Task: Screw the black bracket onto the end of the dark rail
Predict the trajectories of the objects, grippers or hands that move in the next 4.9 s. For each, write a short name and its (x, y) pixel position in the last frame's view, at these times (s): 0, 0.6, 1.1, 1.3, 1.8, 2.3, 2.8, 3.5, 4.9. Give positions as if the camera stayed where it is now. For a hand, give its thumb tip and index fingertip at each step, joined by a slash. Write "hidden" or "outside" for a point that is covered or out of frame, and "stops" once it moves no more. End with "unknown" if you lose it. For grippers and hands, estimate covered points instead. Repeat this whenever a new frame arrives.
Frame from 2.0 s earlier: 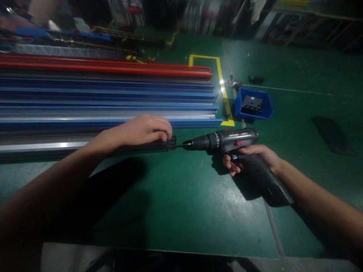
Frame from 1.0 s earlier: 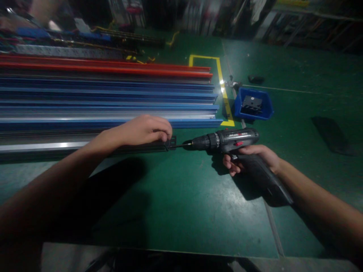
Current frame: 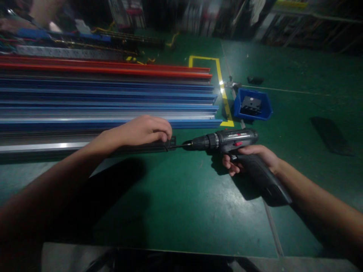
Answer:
right hand: (240, 150)/(227, 160) (241, 150)/(228, 160) (241, 152)/(227, 160) (243, 154)/(228, 160) (240, 158)/(229, 163) (240, 160)/(230, 162) (240, 160)/(231, 163) (238, 159)/(229, 162) (240, 156)/(227, 162)

